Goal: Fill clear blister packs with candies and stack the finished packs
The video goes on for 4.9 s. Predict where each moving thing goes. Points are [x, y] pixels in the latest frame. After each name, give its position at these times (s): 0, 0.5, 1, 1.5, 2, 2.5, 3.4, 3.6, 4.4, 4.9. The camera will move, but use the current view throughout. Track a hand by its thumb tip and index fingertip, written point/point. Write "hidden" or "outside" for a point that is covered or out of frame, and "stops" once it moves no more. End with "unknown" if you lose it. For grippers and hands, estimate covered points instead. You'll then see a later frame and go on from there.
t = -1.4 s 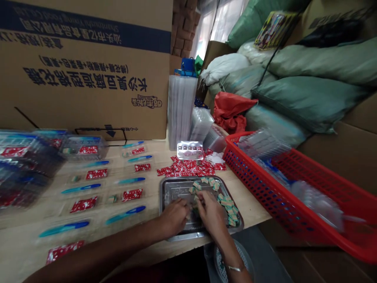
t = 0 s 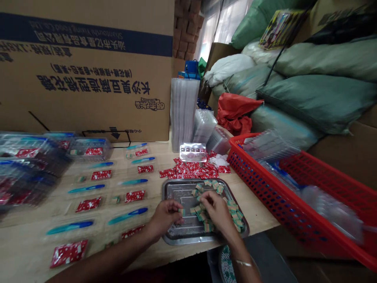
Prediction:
small green candy packets: [182, 211] [181, 211] [184, 206] [176, 205] [174, 214] [171, 215] [53, 218] [55, 217] [64, 210] [64, 210]
left hand: [188, 216]/[182, 209] [186, 216]/[182, 208] [184, 209]/[180, 204] [180, 205]/[175, 202] [178, 215]/[178, 214] [172, 224]/[171, 213] [53, 219]/[59, 216] [57, 215]/[58, 216] [157, 202]/[159, 205] [188, 196]/[190, 198]
right hand: [201, 198]/[200, 201] [193, 207]/[189, 207] [188, 205]/[189, 210] [185, 210]/[182, 211] [178, 214]/[174, 216] [173, 218]/[174, 217] [177, 216]/[178, 214] [192, 209]/[191, 209] [204, 192]/[201, 194] [206, 193]/[204, 192]

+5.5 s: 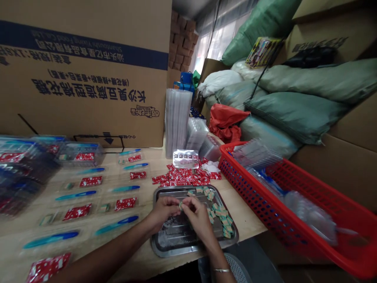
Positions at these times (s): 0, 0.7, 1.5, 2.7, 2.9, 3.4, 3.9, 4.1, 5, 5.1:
filled clear blister pack: [48, 254] [48, 254] [48, 254] [48, 254] [48, 254] [48, 254] [48, 254] [48, 254] [28, 271] [43, 266]
small green candy packets: [180, 204] [180, 208] [175, 212] [172, 210] [168, 210] [165, 210] [15, 263] outside outside outside
left hand: [184, 207]/[181, 204] [182, 203]/[178, 205] [179, 213]/[175, 207] [176, 213]/[171, 207] [173, 212]/[169, 207] [169, 214]/[165, 210] [37, 256]/[42, 242] outside outside outside
right hand: [183, 204]/[182, 205] [184, 207]/[183, 209] [196, 205]/[192, 204] [188, 202]/[186, 200] [185, 205]/[183, 202] [168, 211]/[171, 207] [135, 226]/[140, 219] [78, 253]/[80, 251] [38, 266]/[31, 268] [70, 258]/[68, 253]

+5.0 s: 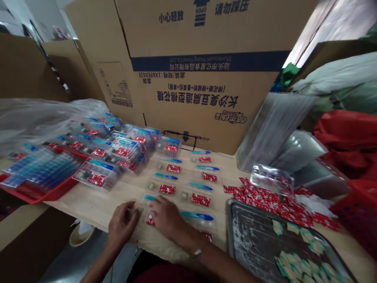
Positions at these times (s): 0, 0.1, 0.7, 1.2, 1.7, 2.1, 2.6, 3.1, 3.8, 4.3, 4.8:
filled clear blister pack: [150, 212] [155, 214] [152, 219] [152, 209] [167, 186] [166, 192] hidden hidden hidden hidden hidden
filled clear blister pack: [199, 226] [199, 226] [195, 226] [193, 197] [194, 212] [193, 216] [160, 187] stops
filled clear blister pack: [173, 166] [173, 166] [173, 166] [173, 166] [173, 166] [173, 166] [173, 166] [173, 166] [173, 166] [171, 167] [164, 166]
filled clear blister pack: [208, 174] [208, 174] [208, 174] [208, 174] [208, 174] [208, 174] [208, 174] [202, 177] [199, 155] [200, 160] [201, 166]
left hand: [137, 210]/[136, 205] [136, 209]/[135, 203] [146, 241]/[153, 214] [146, 227]/[156, 195] [162, 203]/[172, 174] [164, 207]/[171, 177] [149, 187]/[145, 174] [150, 169]/[148, 164] [134, 186]/[137, 179] [164, 167]/[165, 169] [158, 165]/[157, 163]
right hand: [155, 213]/[151, 212] [170, 219]/[168, 214] [199, 245]/[191, 204] [195, 212]/[190, 184] [203, 239]/[192, 196] [203, 241]/[188, 197] [166, 198]/[165, 169] [203, 193]/[201, 169] [205, 163]/[199, 147] [207, 168]/[201, 152] [207, 174]/[202, 157]

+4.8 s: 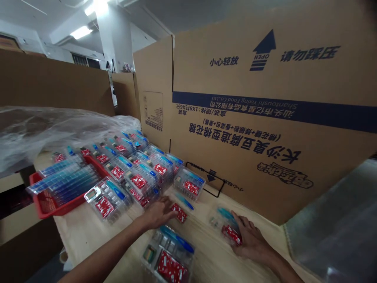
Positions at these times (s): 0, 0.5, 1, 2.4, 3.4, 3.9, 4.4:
filled clear blister pack: [169, 255] [170, 256] [171, 259] [180, 205] [183, 195] [186, 200] [185, 204]
filled clear blister pack: [228, 227] [177, 204] [180, 207] hidden hidden hidden hidden
left hand: [174, 213]/[172, 205] [151, 248]/[149, 226] [157, 255]/[150, 228] [170, 209]/[159, 195] [190, 206]/[184, 186] [189, 206]/[185, 185] [200, 220]/[197, 195]
right hand: [237, 247]/[231, 213] [177, 221]/[183, 192] [190, 261]/[192, 239] [192, 214]/[195, 206] [201, 186]/[200, 183] unknown

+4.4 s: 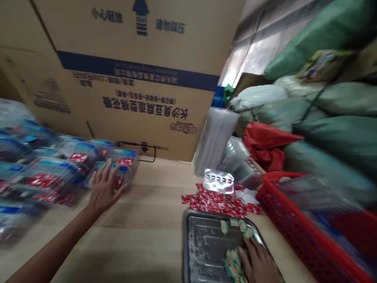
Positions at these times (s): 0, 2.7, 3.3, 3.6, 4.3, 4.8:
stack of empty clear blister trays: [219, 181] [279, 230] [163, 231] [161, 255] [161, 257] [168, 241]
left hand: [129, 183]/[123, 165] [192, 212]/[195, 205] [142, 249]/[151, 222] [142, 251]/[151, 228] outside/[154, 250] [156, 203]/[152, 195]
right hand: [241, 248]/[242, 237] [278, 239]/[274, 219] [177, 239]/[176, 218] [175, 252]/[179, 255] [169, 278]/outside [183, 235]/[182, 238]

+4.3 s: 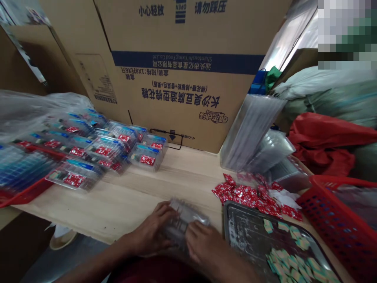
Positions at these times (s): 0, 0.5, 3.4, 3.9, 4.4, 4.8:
stack of empty clear blister trays: [185, 225] [192, 214] [192, 214] [192, 214] [194, 225] [197, 231]
empty clear blister tray: hidden [195, 190] [183, 168] [186, 176] stops
left hand: [173, 250]/[180, 217] [182, 181]/[178, 176] [175, 177]/[170, 166] [190, 172]/[189, 163] [185, 251]/[192, 214] [186, 239]/[191, 217]
right hand: [191, 241]/[188, 244] [207, 209]/[206, 211] unknown

